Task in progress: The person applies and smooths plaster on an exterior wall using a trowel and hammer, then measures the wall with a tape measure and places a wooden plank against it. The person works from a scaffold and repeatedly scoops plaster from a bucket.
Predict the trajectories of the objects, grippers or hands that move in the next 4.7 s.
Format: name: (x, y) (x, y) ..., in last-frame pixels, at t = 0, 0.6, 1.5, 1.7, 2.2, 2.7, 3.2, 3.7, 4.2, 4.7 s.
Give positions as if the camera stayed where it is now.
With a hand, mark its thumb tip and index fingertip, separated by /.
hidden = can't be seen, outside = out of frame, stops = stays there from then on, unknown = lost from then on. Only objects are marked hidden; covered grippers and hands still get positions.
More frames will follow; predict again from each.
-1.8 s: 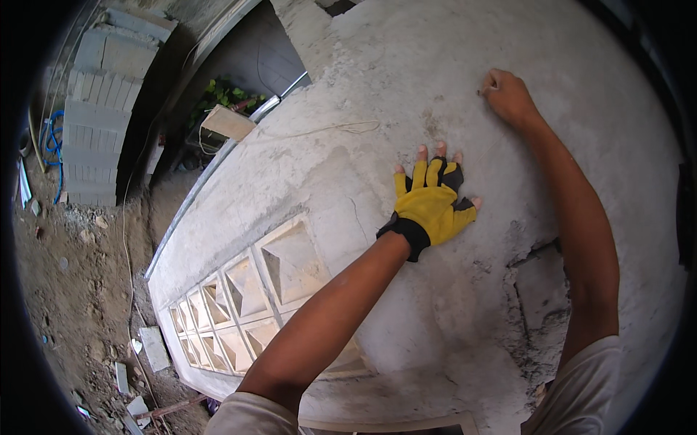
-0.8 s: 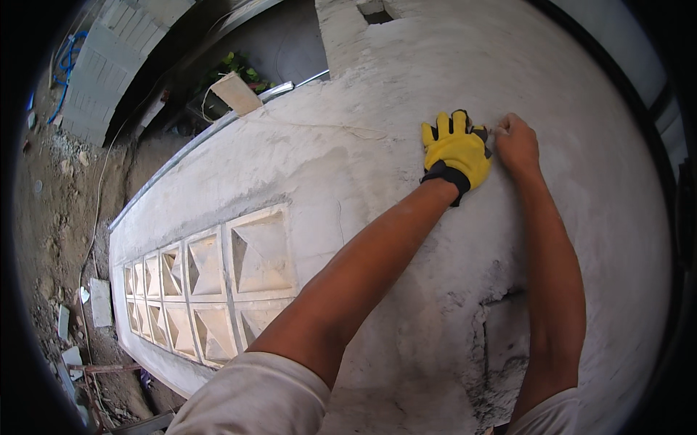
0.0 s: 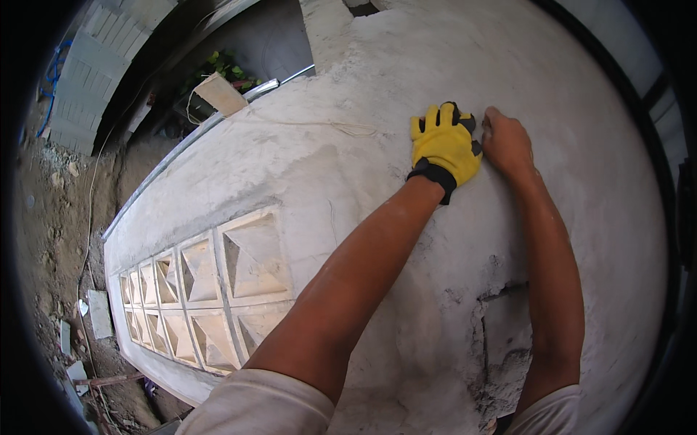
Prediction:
thin pale string line: (348, 128) (348, 128) hidden hidden (435, 107) (438, 117) (442, 124) (447, 132) (455, 134) (612, 141)
left hand: (473, 145)/(468, 118) (474, 138)/(470, 120) (472, 146)/(483, 136) (468, 144)/(473, 134) (456, 117)/(452, 108) (457, 132)/(441, 119) (467, 133)/(447, 126) (463, 140)/(470, 132) (476, 139)/(480, 130) unknown
right hand: (491, 130)/(490, 124) (568, 248)/(581, 227) (557, 227)/(568, 213) (556, 227)/(567, 214) (557, 226)/(566, 213) (558, 229)/(569, 217) (557, 228)/(565, 218) (557, 227)/(569, 215) stops

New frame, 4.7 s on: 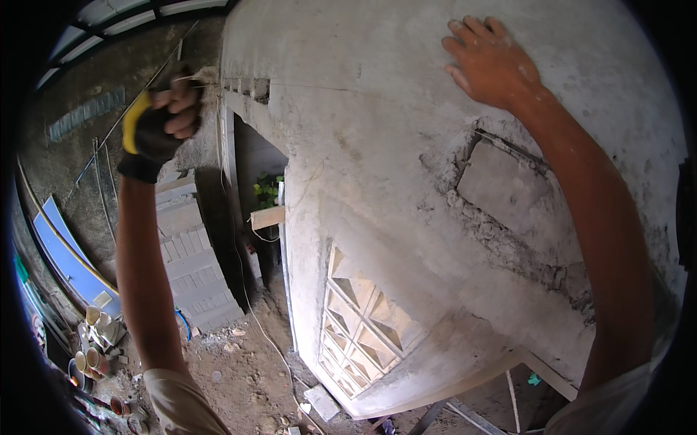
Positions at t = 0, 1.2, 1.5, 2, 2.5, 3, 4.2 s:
left hand: (149, 96)/(165, 98) (477, 419)/(492, 401) unknown

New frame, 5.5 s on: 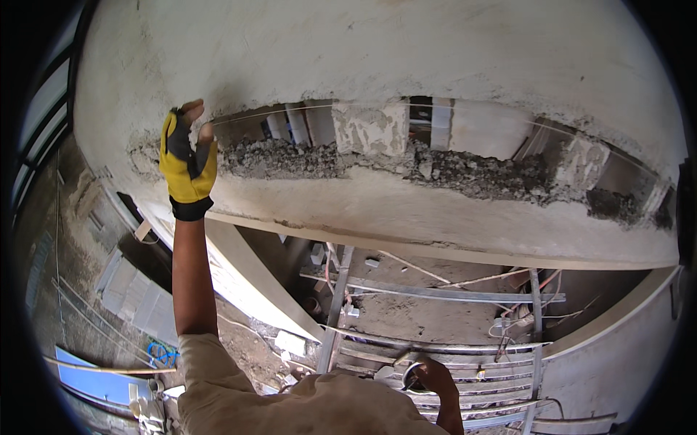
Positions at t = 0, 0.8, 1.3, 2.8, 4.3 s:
pointed steel trowel with wooden handle: (387, 372) (387, 372) (387, 372) (387, 372) (465, 361)
left hand: (214, 125)/(206, 108) (259, 171)/(247, 157) (185, 146)/(178, 133) (268, 317)/(267, 315) (387, 326)/(389, 326)
right hand: (413, 371)/(420, 363) (410, 356)/(411, 346) (376, 342)/(382, 334) (351, 392)/(352, 395) (455, 382)/(450, 376)

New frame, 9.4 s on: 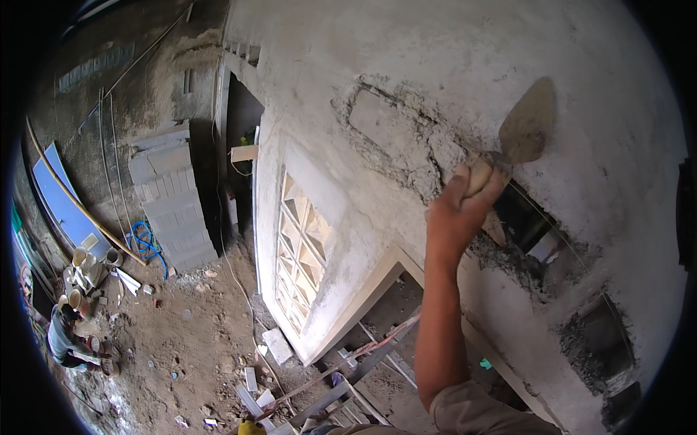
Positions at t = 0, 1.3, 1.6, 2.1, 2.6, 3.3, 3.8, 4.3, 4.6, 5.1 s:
pointed steel trowel with wooden handle: (518, 136) (461, 216) (407, 191) (428, 158) (406, 140) (411, 118) (394, 147) (403, 195) (426, 192) (383, 252)
left hand: (261, 423)/(255, 414) (254, 429)/(254, 432) (263, 415)/(263, 418) outside (257, 421)/(258, 423) (252, 434)/outside (256, 423)/(257, 423) (253, 422)/(256, 425) (253, 421)/(255, 425) (262, 417)/(259, 416)
right hand: (449, 158)/(470, 150) (398, 254)/(417, 237) (369, 233)/(385, 223) (372, 200)/(393, 187) (373, 181)/(395, 171) (370, 164)/(390, 158) (369, 192)/(388, 186) (391, 242)/(406, 236) (389, 242)/(410, 235) (370, 306)/(385, 293)

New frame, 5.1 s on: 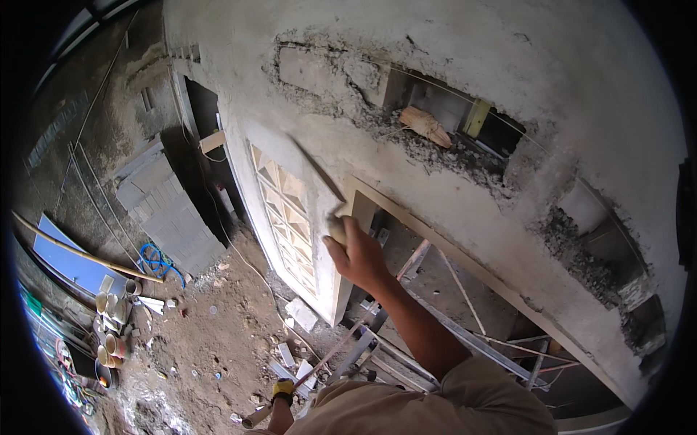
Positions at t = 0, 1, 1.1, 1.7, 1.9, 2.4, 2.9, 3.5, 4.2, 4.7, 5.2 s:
pointed steel trowel with wooden handle: (327, 185) (428, 388) (431, 390) (431, 376) (425, 389) (434, 391) (428, 393) (394, 400) (441, 410) outside (441, 418)
wooden stick wound with string: (425, 125) (403, 129) (388, 121) (395, 89) (364, 108) (408, 120) (410, 118) (358, 82) hidden hidden hidden
left hand: (293, 386)/(291, 385) (379, 134)/(380, 100) (359, 137)/(348, 98) (400, 110)/(390, 89) (387, 109)/(380, 87) (401, 120)/(418, 103) (386, 126)/(401, 109) (321, 325)/(319, 320) (613, 201)/(632, 197) (433, 386)/(444, 374) (370, 383)/(367, 376)
right hand: (329, 240)/(341, 223) (414, 399)/(417, 396) (417, 401)/(419, 398) (416, 395)/(416, 394) (408, 403)/(409, 402) (414, 406)/(415, 404) (415, 403)/(418, 399) (384, 409)/(386, 410) (422, 414)/(420, 415) outside (433, 423)/(439, 420)

